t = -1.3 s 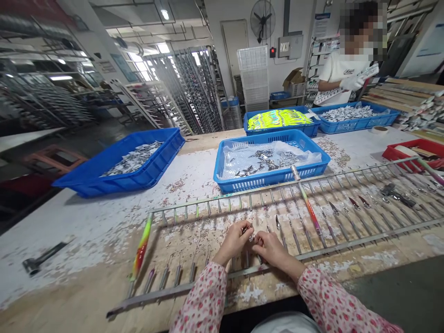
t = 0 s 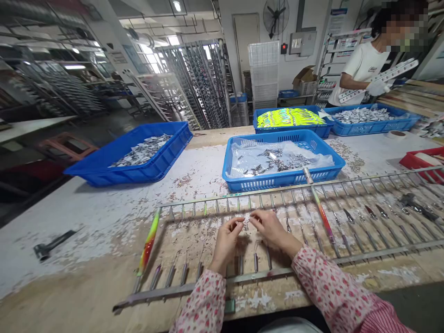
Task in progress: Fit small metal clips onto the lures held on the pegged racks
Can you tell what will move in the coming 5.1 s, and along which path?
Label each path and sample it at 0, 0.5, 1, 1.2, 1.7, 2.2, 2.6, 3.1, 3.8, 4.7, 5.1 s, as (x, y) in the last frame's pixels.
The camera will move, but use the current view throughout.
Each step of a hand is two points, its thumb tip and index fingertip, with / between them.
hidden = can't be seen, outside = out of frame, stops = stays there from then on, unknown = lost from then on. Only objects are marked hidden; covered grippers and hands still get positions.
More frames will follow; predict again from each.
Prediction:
small shiny metal lure: (246, 221) (245, 225) (249, 227) (246, 238) (249, 242) (249, 241) (251, 239) hidden hidden hidden hidden
left hand: (245, 223)/(244, 220) (246, 223)/(248, 227) (247, 229)/(249, 234) (246, 228)/(246, 233) (248, 235)/(244, 244) (248, 235)/(242, 245) (249, 232)/(247, 241) (233, 229)/(233, 224) unknown
right hand: (251, 219)/(249, 219) (249, 206)/(245, 205) (252, 225)/(253, 231) (250, 263)/(248, 258) (255, 254)/(250, 252) (255, 255)/(252, 252) (254, 256)/(251, 242) (247, 247)/(248, 252) (232, 242)/(233, 249) (235, 226)/(237, 238) (236, 205)/(234, 202)

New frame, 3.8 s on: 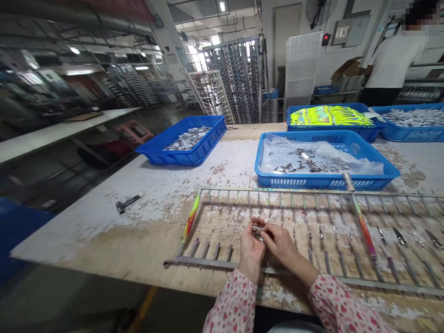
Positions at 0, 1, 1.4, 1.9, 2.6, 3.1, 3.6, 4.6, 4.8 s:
small shiny metal lure: hidden (266, 222) (263, 222) (266, 218) (260, 231) (264, 233) (264, 232) (267, 228) (268, 228)
right hand: (263, 232)/(263, 238) (268, 217)/(268, 229) (269, 198)/(266, 195) (268, 201)/(263, 198) (266, 249)/(259, 247) (266, 247)/(265, 246) (266, 248)/(265, 246) (255, 224)/(258, 226) (261, 203)/(260, 206)

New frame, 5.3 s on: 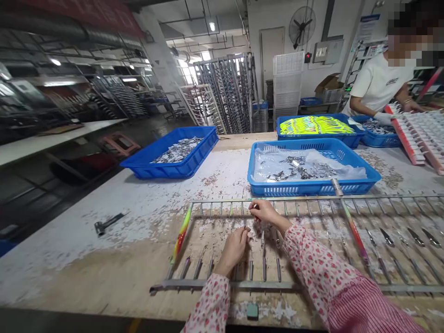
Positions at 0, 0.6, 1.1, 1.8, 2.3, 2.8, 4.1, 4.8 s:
small shiny metal lure: (246, 228) (255, 235) (257, 228) (252, 231) (247, 246) (250, 251) (248, 240) (248, 240)
left hand: (246, 230)/(251, 233) (252, 235)/(257, 241) (256, 232)/(259, 240) (249, 230)/(253, 235) (247, 234)/(248, 244) (252, 240)/(248, 252) (236, 235)/(236, 226) (239, 233)/(238, 239)
right hand: (253, 212)/(249, 212) (254, 212)/(249, 211) (254, 212)/(250, 211) (255, 229)/(253, 233) (249, 262)/(245, 262) (245, 261)/(249, 262) (248, 254)/(253, 258) (244, 241)/(246, 244)

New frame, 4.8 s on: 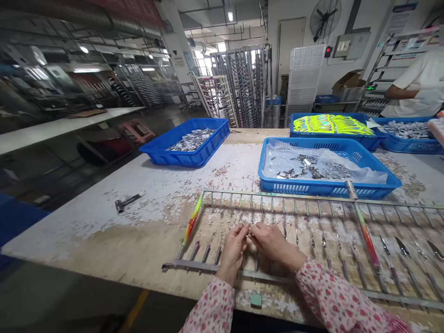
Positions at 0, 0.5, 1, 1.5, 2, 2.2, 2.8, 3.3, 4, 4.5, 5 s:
small shiny metal lure: (249, 230) (247, 217) (247, 218) (239, 238) (244, 242) (245, 240) (246, 237) (245, 234) (243, 229) stops
small shiny metal lure: hidden hidden hidden hidden hidden hidden hidden (234, 237) (232, 222) (237, 219) (236, 222)
left hand: (248, 224)/(247, 230) (249, 221)/(251, 221) (249, 222)/(251, 223) (243, 223)/(241, 229) (244, 230)/(240, 238) (245, 230)/(241, 238) (247, 228)/(245, 234) (233, 223)/(233, 218) (230, 224)/(234, 222) (235, 221)/(237, 218) (235, 223)/(239, 223)
right hand: (252, 233)/(253, 236) (251, 204)/(247, 202) (252, 205)/(249, 202) (241, 253)/(237, 254) (243, 250)/(245, 251) (243, 251)/(244, 252) (244, 249)/(243, 249) (238, 241)/(243, 250) (240, 203)/(235, 199) stops

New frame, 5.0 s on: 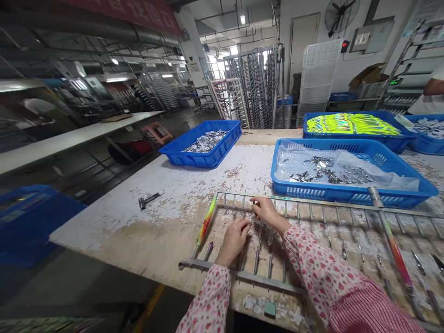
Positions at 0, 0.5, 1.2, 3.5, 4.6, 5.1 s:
small shiny metal lure: (250, 224) (242, 236) (244, 241) hidden hidden hidden
left hand: (248, 225)/(252, 225) (245, 226)/(241, 235) (246, 232)/(241, 242) (266, 268)/(265, 266) unknown
right hand: (254, 206)/(250, 202) (242, 258)/(239, 261) (244, 257)/(243, 254) (298, 166)/(302, 170) (291, 179)/(294, 179) (278, 175)/(276, 174)

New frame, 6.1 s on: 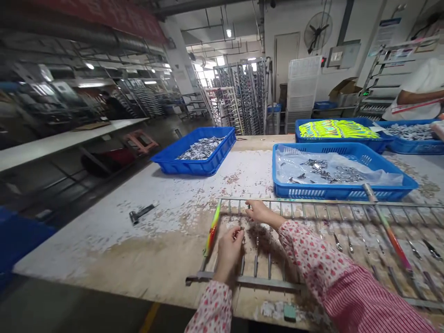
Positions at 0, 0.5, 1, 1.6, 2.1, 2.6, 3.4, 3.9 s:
small shiny metal lure: (241, 228) (247, 221) (240, 238) (241, 245) (241, 246) (243, 243) hidden hidden
left hand: (242, 232)/(243, 230) (246, 227)/(248, 226) (240, 230)/(241, 234) (241, 236)/(235, 245) (243, 237)/(237, 245) (244, 237)/(238, 246) (232, 233)/(234, 229) (229, 232)/(232, 229)
right hand: (248, 210)/(245, 205) (249, 211)/(245, 209) (243, 256)/(239, 255) (242, 257)/(243, 256) (243, 258)/(245, 258) (243, 258)/(246, 257) (236, 247)/(238, 253) (239, 209)/(236, 206)

